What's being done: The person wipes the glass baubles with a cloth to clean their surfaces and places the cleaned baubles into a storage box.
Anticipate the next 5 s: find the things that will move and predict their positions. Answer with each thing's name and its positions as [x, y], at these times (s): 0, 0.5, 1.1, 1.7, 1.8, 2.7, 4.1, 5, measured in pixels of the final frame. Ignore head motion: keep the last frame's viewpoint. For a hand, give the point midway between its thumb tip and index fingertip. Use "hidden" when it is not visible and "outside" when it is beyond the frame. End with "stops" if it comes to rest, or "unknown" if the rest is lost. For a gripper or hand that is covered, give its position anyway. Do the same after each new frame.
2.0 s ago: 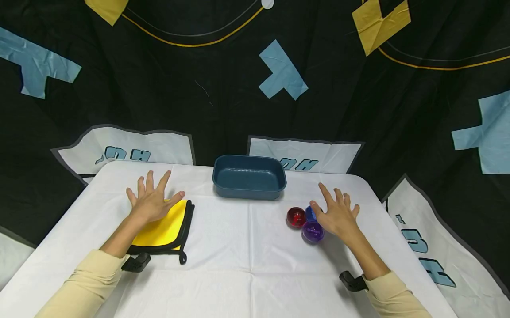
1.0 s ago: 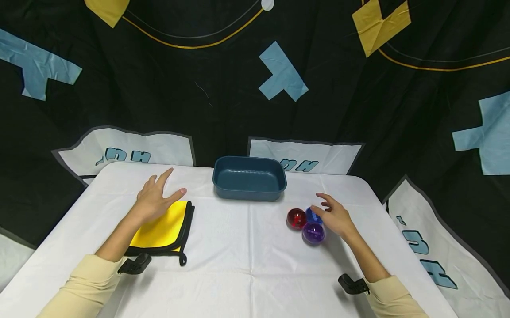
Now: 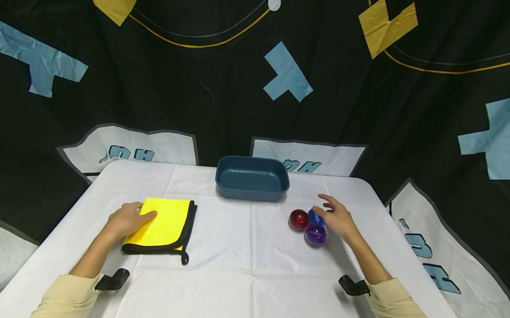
yellow cloth with black trim: [163, 226] [168, 222] [172, 222] [181, 218] [182, 219] [190, 211] [241, 197] [246, 200]
blue glass bauble: [316, 216] [316, 216] [316, 216] [316, 216] [316, 216] [318, 213] [278, 193] [260, 198]
left hand: [146, 210] [156, 205] [163, 204] [172, 199] [173, 198] [187, 188] [235, 178] [245, 181]
right hand: [318, 201] [316, 204] [317, 210] [317, 214] [317, 214] [319, 208] [278, 188] [260, 192]

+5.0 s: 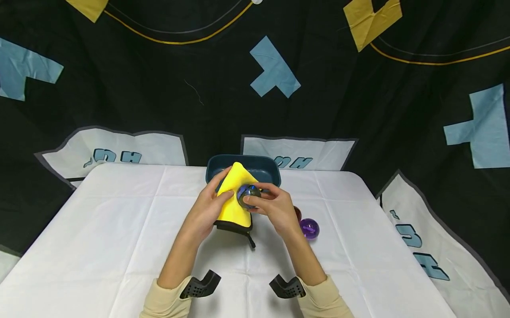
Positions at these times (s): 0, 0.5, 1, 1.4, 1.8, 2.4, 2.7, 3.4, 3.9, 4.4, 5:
right hand: [250, 191] [247, 198] [249, 201] [249, 197] stops

